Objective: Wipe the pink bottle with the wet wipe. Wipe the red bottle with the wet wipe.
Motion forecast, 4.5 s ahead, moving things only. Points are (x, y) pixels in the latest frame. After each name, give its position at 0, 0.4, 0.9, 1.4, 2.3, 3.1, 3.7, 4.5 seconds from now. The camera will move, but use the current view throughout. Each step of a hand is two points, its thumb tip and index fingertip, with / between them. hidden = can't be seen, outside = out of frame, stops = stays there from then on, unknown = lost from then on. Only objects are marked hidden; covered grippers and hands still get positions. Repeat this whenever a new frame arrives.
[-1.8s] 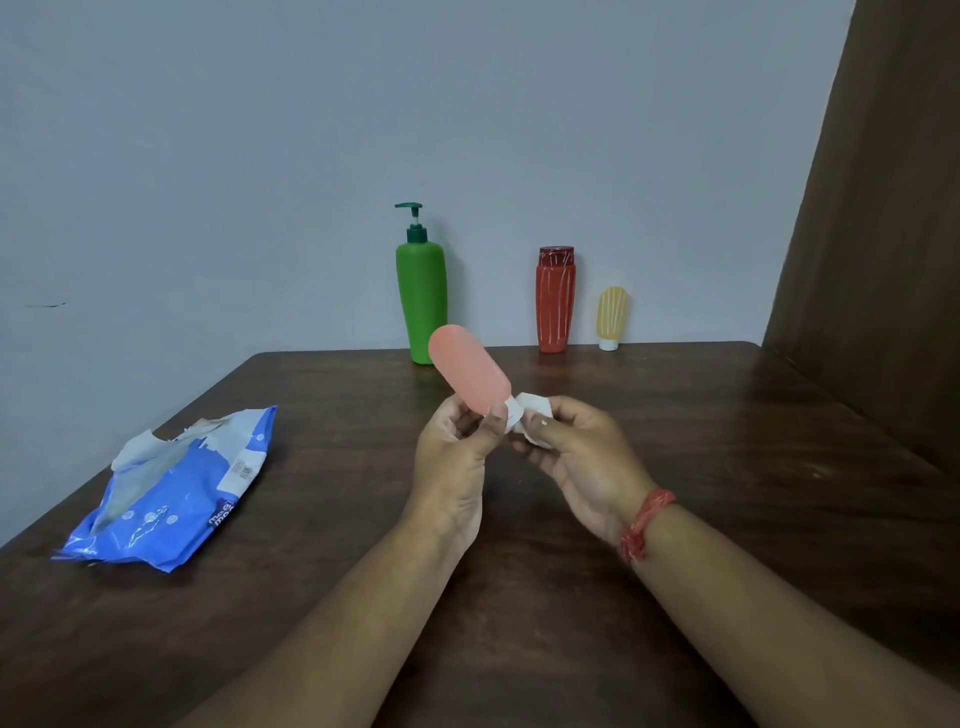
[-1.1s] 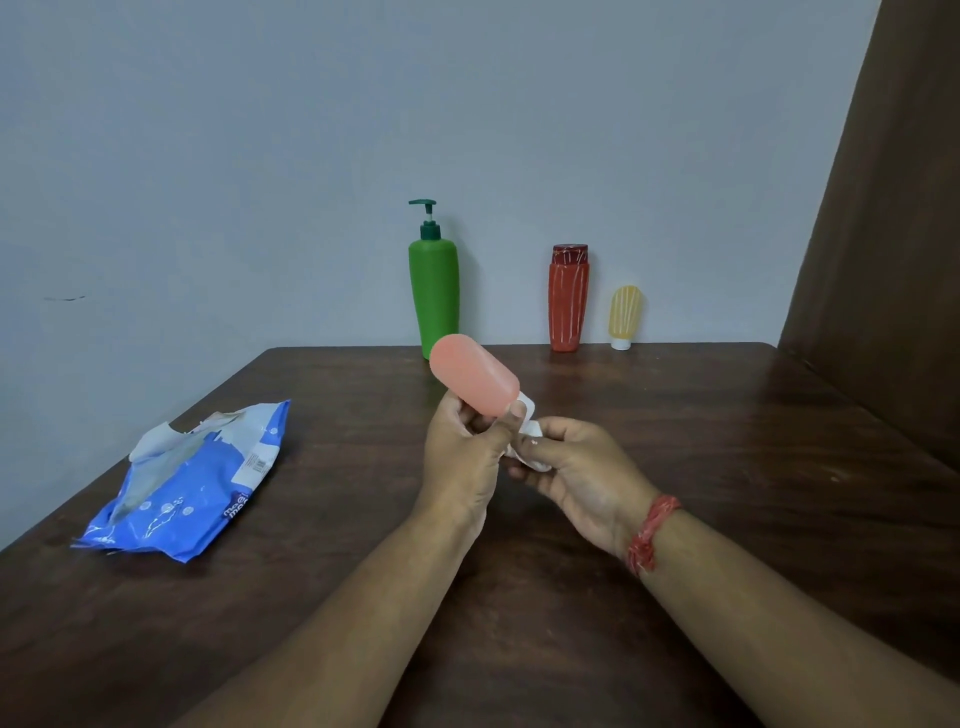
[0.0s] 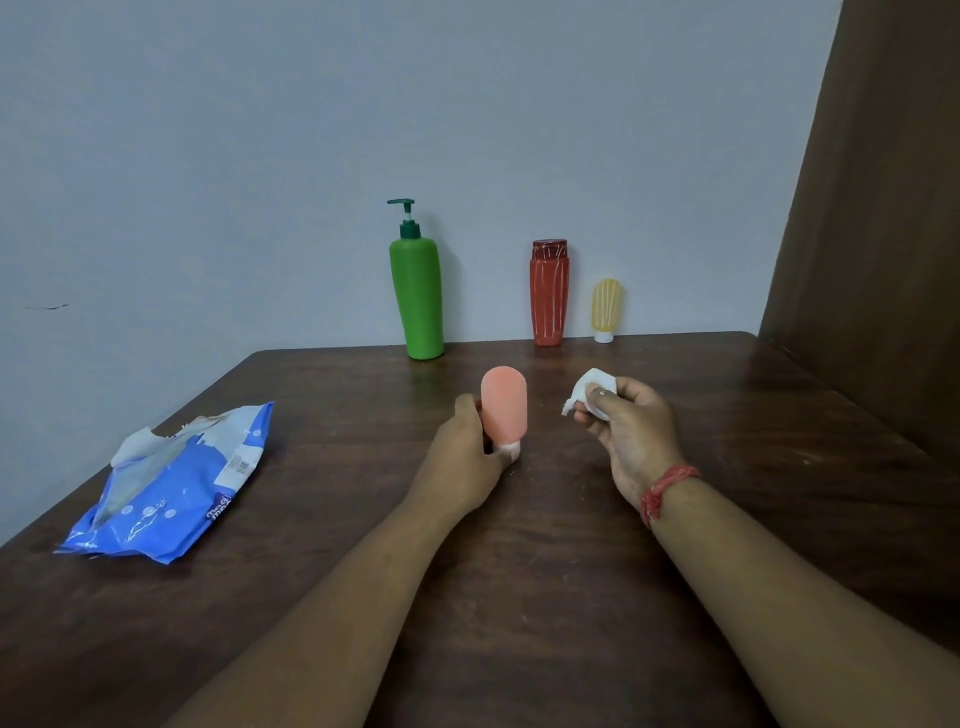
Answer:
small pink bottle: (504, 408) (498, 355) (492, 317) stops
red bottle with dark cap: (549, 293) (549, 293) (549, 293) (549, 293) (549, 293) (549, 293) (550, 290) (522, 340)
white wet wipe: (591, 392) (596, 376) (574, 369) (576, 370) (584, 366) (583, 368) (591, 365) (605, 367)
left hand: (516, 446)/(482, 407) (506, 389)/(476, 368) (495, 345)/(472, 331) (498, 343)/(474, 331) (509, 350)/(471, 338) (500, 348)/(465, 336) (563, 333)/(532, 326) (546, 398)/(527, 376)
right hand: (589, 389)/(586, 384) (594, 377)/(597, 365) (573, 366)/(574, 356) (574, 367)/(574, 355) (582, 363)/(583, 352) (580, 364)/(579, 353) (589, 362)/(590, 352) (603, 365)/(606, 354)

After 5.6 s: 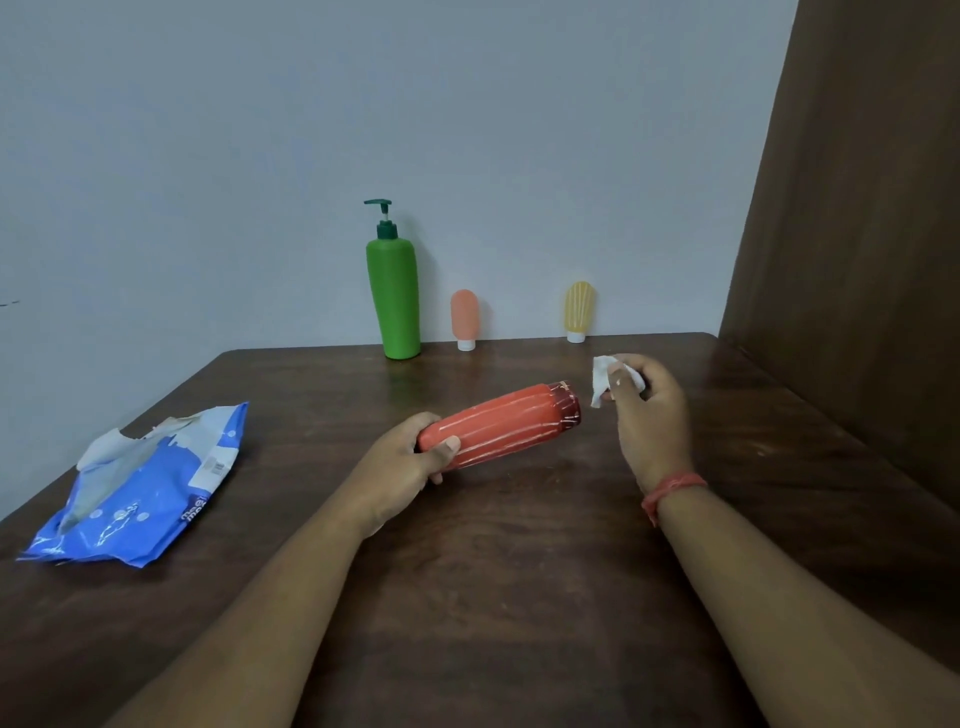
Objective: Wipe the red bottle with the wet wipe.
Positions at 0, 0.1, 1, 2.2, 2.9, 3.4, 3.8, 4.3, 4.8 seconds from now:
red bottle with dark cap: (501, 425) (500, 425) (511, 432) (511, 397) (518, 399) (527, 405) (525, 413) (526, 410) (534, 420)
white wet wipe: (612, 377) (583, 385) (566, 413) (564, 385) (574, 386) (598, 365) (591, 372) (595, 376) (578, 361)
left hand: (456, 432)/(456, 427) (454, 433)/(455, 428) (462, 434)/(458, 433) (476, 454)/(470, 423) (482, 452)/(481, 420) (485, 455)/(483, 420) (485, 458)/(481, 420) (484, 457)/(481, 417) (481, 462)/(489, 428)
right hand: (617, 366)/(606, 359) (595, 371)/(579, 370) (567, 411)/(554, 407) (556, 380)/(555, 372) (576, 370)/(579, 364) (593, 357)/(586, 342) (577, 374)/(582, 351) (577, 373)/(590, 371) (599, 355)/(567, 356)

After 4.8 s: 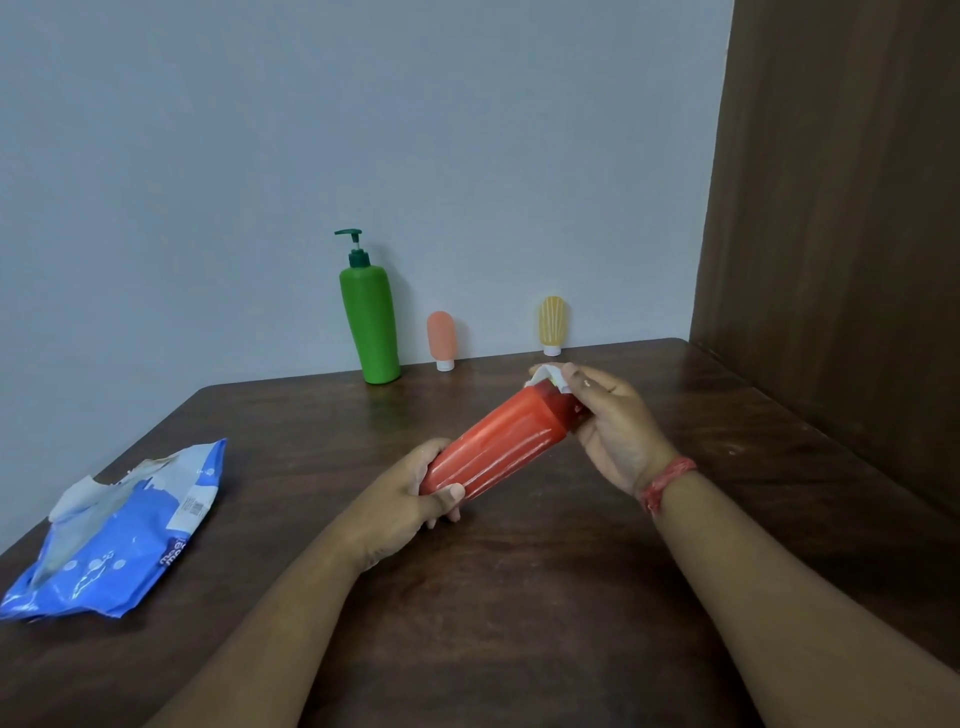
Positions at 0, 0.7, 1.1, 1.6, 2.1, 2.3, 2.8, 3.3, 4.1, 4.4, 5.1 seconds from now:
red bottle with dark cap: (504, 440) (498, 429) (487, 416) (485, 414) (483, 416) (481, 418) (484, 409) (478, 405) (487, 409) (495, 413) (503, 432)
white wet wipe: (549, 377) (570, 416) (547, 401) (532, 393) (529, 390) (500, 406) (525, 386) (513, 410) (489, 409) (490, 406) (512, 421)
left hand: (462, 483)/(468, 448) (459, 473)/(461, 444) (457, 463)/(456, 438) (463, 461)/(458, 438) (465, 460)/(457, 438) (460, 458)/(458, 440) (471, 461)/(476, 445) (469, 461)/(473, 444) (472, 460)/(471, 440) (476, 462)/(471, 439) (471, 467)/(471, 423)
right hand: (568, 370)/(538, 373) (573, 360)/(539, 379) (545, 397)/(535, 385) (532, 396)/(540, 396) (533, 392)/(525, 384) (504, 416)/(503, 408) (523, 390)/(524, 389) (509, 404)/(516, 405) (505, 421)/(490, 409) (510, 421)/(489, 408) (534, 427)/(509, 399)

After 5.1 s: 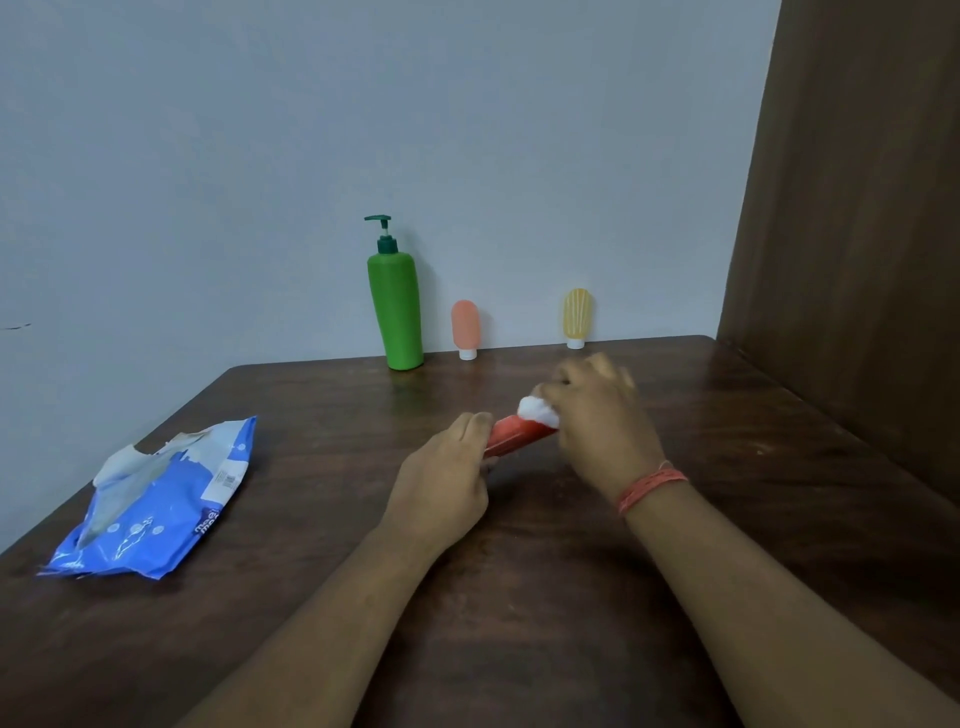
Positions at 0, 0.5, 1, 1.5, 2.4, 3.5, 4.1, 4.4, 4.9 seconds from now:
red bottle with dark cap: (528, 420) (526, 410) (515, 399) (508, 392) (501, 392) (514, 392) (534, 413) (531, 412) (530, 406)
white wet wipe: (537, 410) (540, 397) (546, 377) (543, 373) (524, 399) (488, 418) stops
right hand: (560, 417)/(535, 389) (569, 419)/(549, 390) (566, 386)/(554, 370) (555, 381)/(547, 375) (532, 396)/(531, 394) (515, 428)/(492, 417) (532, 441)/(502, 417) (528, 438)/(499, 415) (520, 438)/(495, 416)

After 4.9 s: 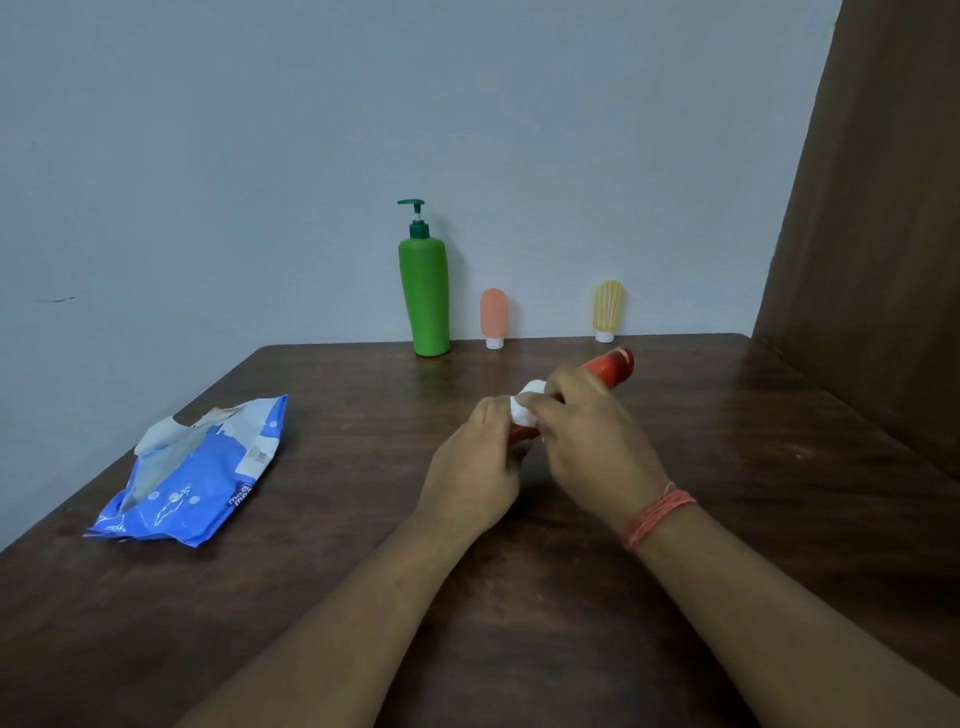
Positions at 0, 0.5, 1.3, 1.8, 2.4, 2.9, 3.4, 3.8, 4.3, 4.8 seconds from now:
red bottle with dark cap: (562, 396) (538, 369) (508, 362) (507, 369) (495, 367) (493, 368) (510, 381) (494, 380) (487, 379) (492, 372)
white wet wipe: (526, 404) (530, 391) (533, 381) (541, 416) (529, 409) (510, 426) (529, 401) (506, 421) (514, 433) (523, 414)
left hand: (529, 436)/(525, 402) (517, 414)/(517, 406) (511, 408)/(519, 391) (510, 414)/(523, 401) (498, 407)/(513, 398) (505, 424)/(508, 399) (471, 387)/(519, 401) (452, 384)/(520, 418) (449, 386)/(508, 405) (449, 385)/(503, 393)
right hand: (551, 429)/(527, 405) (563, 410)/(540, 397) (538, 394)/(538, 390) (535, 405)/(536, 401) (521, 405)/(530, 410) (512, 434)/(508, 425) (528, 405)/(521, 384) (520, 425)/(511, 418) (514, 419)/(518, 420) (519, 409)/(520, 404)

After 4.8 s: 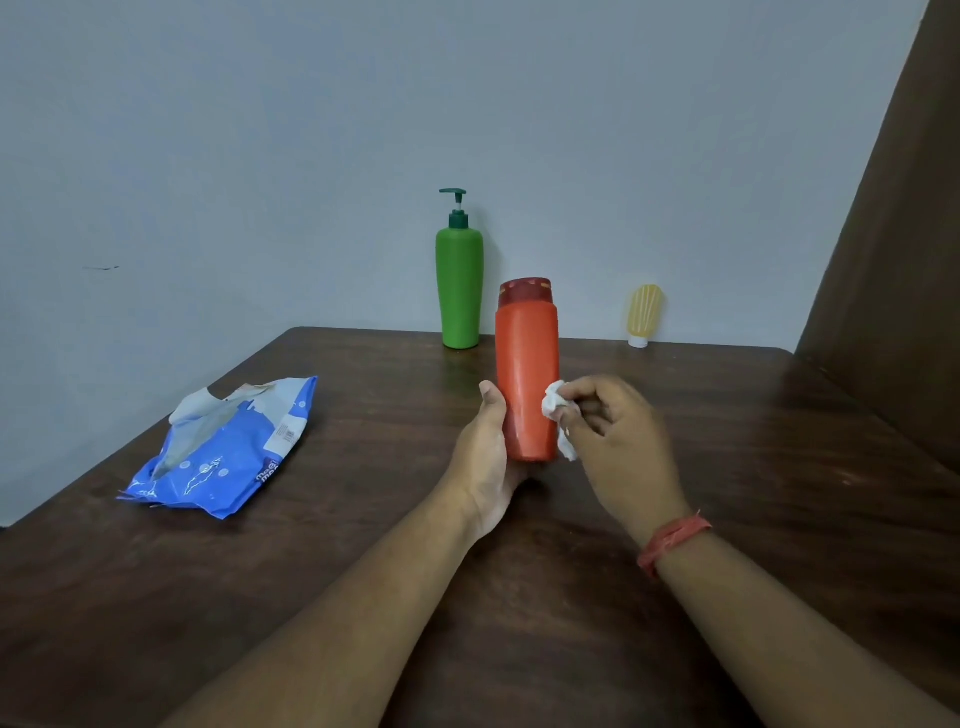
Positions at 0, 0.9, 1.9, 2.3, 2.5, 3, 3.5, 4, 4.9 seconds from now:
red bottle with dark cap: (528, 369) (527, 381) (498, 381) (487, 385) (489, 384) (515, 386) (490, 382) (478, 377) (491, 375)
white wet wipe: (559, 414) (522, 432) (510, 455) (516, 459) (509, 448) (510, 418) (500, 457) (508, 452) (528, 451)
left hand: (484, 379)/(537, 392) (512, 391)/(526, 396) (508, 385)/(512, 395) (488, 378)/(506, 388) (479, 381)/(513, 387) (481, 399)/(527, 399) (462, 392)/(507, 391) (454, 392)/(498, 383) (461, 386)/(506, 376)
right hand: (555, 409)/(557, 403) (535, 436)/(524, 433) (525, 456)/(505, 453) (530, 462)/(508, 462) (530, 450)/(506, 447) (526, 433)/(508, 424) (516, 465)/(502, 465) (520, 443)/(510, 450) (533, 430)/(522, 424)

